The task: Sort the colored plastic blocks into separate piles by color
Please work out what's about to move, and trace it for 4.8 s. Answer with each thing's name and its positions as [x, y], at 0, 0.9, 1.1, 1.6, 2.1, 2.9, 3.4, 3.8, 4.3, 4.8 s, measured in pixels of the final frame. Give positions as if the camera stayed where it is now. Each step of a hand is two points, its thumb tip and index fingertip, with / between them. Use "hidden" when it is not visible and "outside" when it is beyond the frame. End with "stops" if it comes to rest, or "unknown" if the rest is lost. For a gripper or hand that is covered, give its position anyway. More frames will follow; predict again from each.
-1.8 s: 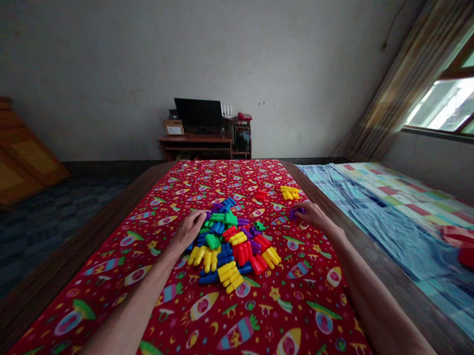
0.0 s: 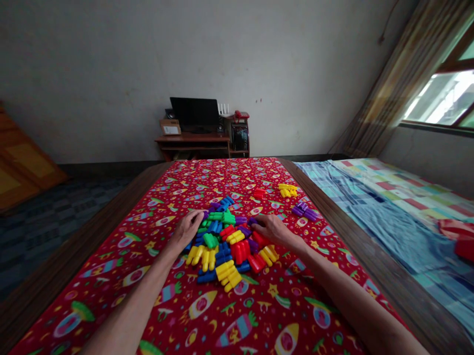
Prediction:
purple plastic block: [241, 220] [241, 220] [240, 220] [244, 217] [304, 202] hidden hidden hidden hidden hidden
purple plastic block: [244, 231] [244, 231] [244, 231] [244, 231] [244, 231] [247, 233] [291, 192] [308, 205] hidden hidden
purple plastic block: [253, 246] [253, 246] [253, 246] [253, 246] [253, 246] [253, 246] [253, 246] [253, 246] [253, 246] [254, 219]
right hand: [254, 224]/[256, 227] [253, 223]/[246, 219] [242, 228]/[235, 228] [245, 221]/[246, 228] [304, 198]/[305, 205] [245, 235]/[242, 234] [286, 199]/[284, 188] [306, 199]/[305, 206] [267, 224]/[261, 225] [257, 225]/[248, 216]

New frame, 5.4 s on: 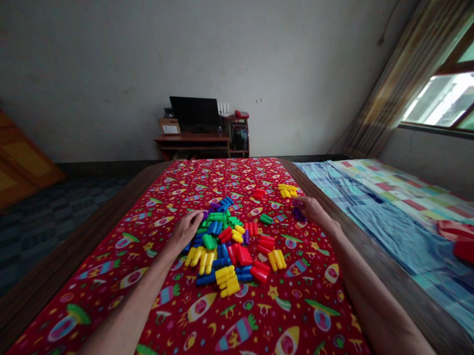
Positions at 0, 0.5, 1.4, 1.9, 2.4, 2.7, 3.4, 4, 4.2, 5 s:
purple plastic block: [246, 238] [246, 238] [248, 217] [304, 205] hidden hidden hidden hidden hidden hidden
purple plastic block: [205, 215] [205, 215] [205, 215] [205, 215] [205, 215] [198, 216] [235, 229] [314, 208] [313, 210] hidden
left hand: [204, 213]/[208, 213] [204, 212]/[207, 213] [247, 230]/[245, 221] [233, 230]/[235, 225] [190, 217]/[194, 213] [192, 219]/[196, 213] [247, 230]/[243, 211] [233, 223]/[240, 222] [223, 217]/[230, 217] [205, 220]/[210, 220]
right hand: [296, 206]/[290, 203] [265, 218]/[259, 219] [251, 216]/[248, 216] [301, 203]/[298, 205] [313, 206]/[310, 207] [293, 198]/[290, 202] [247, 237]/[238, 230] [315, 201]/[319, 207] [310, 205]/[318, 210] [219, 206]/[216, 205]

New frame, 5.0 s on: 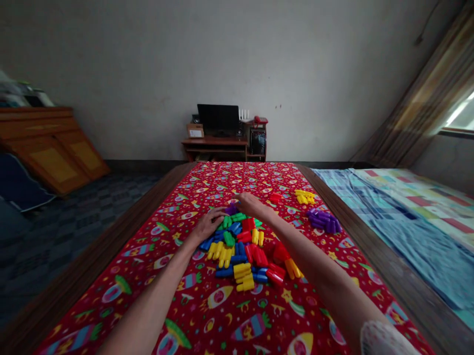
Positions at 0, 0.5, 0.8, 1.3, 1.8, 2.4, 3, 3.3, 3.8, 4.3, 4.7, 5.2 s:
purple plastic block: [236, 204] [270, 196] [327, 206] hidden hidden hidden hidden hidden hidden hidden hidden hidden
purple plastic block: [230, 210] [230, 210] [230, 210] [230, 210] [227, 212] [316, 217] hidden hidden hidden hidden hidden hidden
blue plastic block: hidden [243, 206] [243, 206] [243, 206] [243, 206] [243, 206] [243, 206] [244, 206] [287, 206] [281, 204] [283, 216] [279, 222]
right hand: [238, 206]/[236, 205] [271, 196]/[266, 194] [326, 204]/[322, 204] [319, 198]/[322, 211] [227, 214]/[227, 216] [310, 220]/[310, 219] [262, 215]/[255, 211] [245, 210]/[239, 208] [288, 201]/[283, 202] [281, 205]/[279, 202] [284, 211]/[282, 217] [280, 215]/[279, 219]

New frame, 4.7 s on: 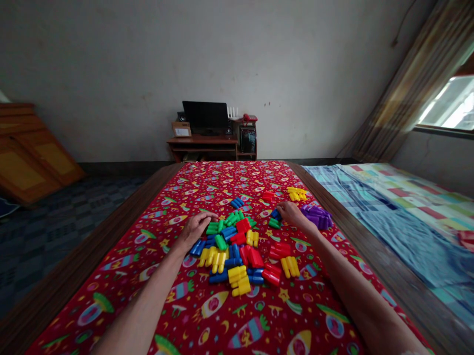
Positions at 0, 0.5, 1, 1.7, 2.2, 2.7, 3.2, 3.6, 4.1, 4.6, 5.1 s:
blue plastic block: [237, 203] [237, 203] [235, 204] [281, 218] [283, 220] [283, 220] [283, 220] [283, 220] [283, 220] hidden hidden
heap of mixed-color blocks: [240, 251] [240, 251] [240, 251] [240, 251] [240, 251] [221, 257] [217, 262] stops
blue plastic block: hidden hidden hidden hidden hidden [224, 227] [220, 227] [220, 227] [216, 223] [277, 210] [277, 216]
right hand: [277, 209]/[275, 215] [273, 213]/[272, 218] [235, 208]/[231, 203] [279, 217]/[281, 215] [283, 282]/[271, 243] [233, 283]/[230, 242] [237, 224]/[234, 216] [241, 230]/[231, 226] [219, 233]/[212, 235] [276, 210]/[273, 211] [232, 232]/[229, 234]

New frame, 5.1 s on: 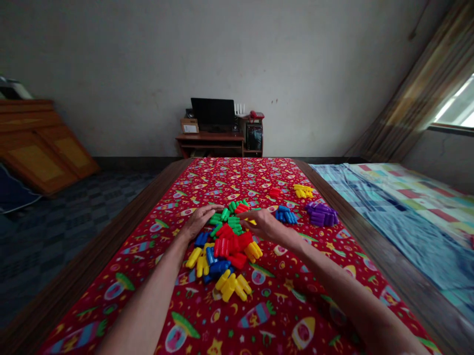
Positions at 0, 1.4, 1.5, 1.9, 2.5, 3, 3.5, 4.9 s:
blue plastic block: hidden [227, 221] [232, 221] [248, 224] [272, 206] [282, 210] hidden hidden
blue plastic block: hidden [210, 261] [210, 261] [210, 261] [210, 261] [210, 261] [210, 261] [285, 224]
left hand: [217, 211]/[223, 208] [216, 211]/[223, 208] [216, 211]/[223, 208] [217, 211]/[223, 209] [217, 211]/[223, 209] [217, 211]/[223, 209] [217, 211]/[223, 209] [198, 245]/[199, 243]
right hand: [241, 223]/[237, 225] [225, 227]/[224, 223] [230, 220]/[229, 220] [246, 234]/[239, 231] [274, 212]/[266, 203] [296, 213]/[294, 217] [245, 239]/[241, 239] [284, 216]/[274, 216]

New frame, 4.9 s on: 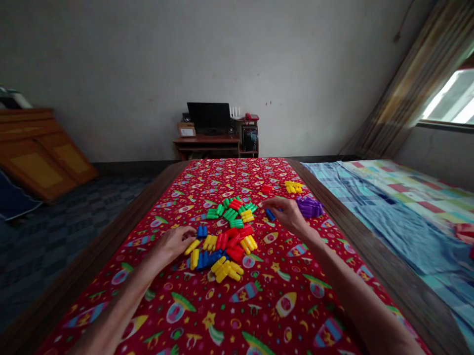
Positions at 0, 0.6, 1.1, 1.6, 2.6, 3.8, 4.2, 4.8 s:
blue plastic block: [201, 232] [204, 228] [241, 230] [284, 209] hidden hidden hidden hidden
blue plastic block: [215, 256] [215, 256] [217, 255] [219, 254] [228, 243] hidden hidden hidden
blue plastic block: [204, 259] [204, 259] [204, 259] [204, 259] [204, 259] [236, 247] [281, 203] [281, 206]
left hand: [194, 237]/[196, 235] [208, 230]/[207, 224] [232, 237]/[233, 232] [217, 255]/[219, 249] [225, 232]/[226, 229] [235, 249]/[232, 243] unknown
right hand: [270, 207]/[261, 208] [246, 239]/[235, 240] [245, 233]/[242, 233] [287, 218]/[286, 219] [231, 251]/[235, 246] [241, 249]/[235, 249] [281, 198]/[278, 199] [283, 199]/[279, 198]

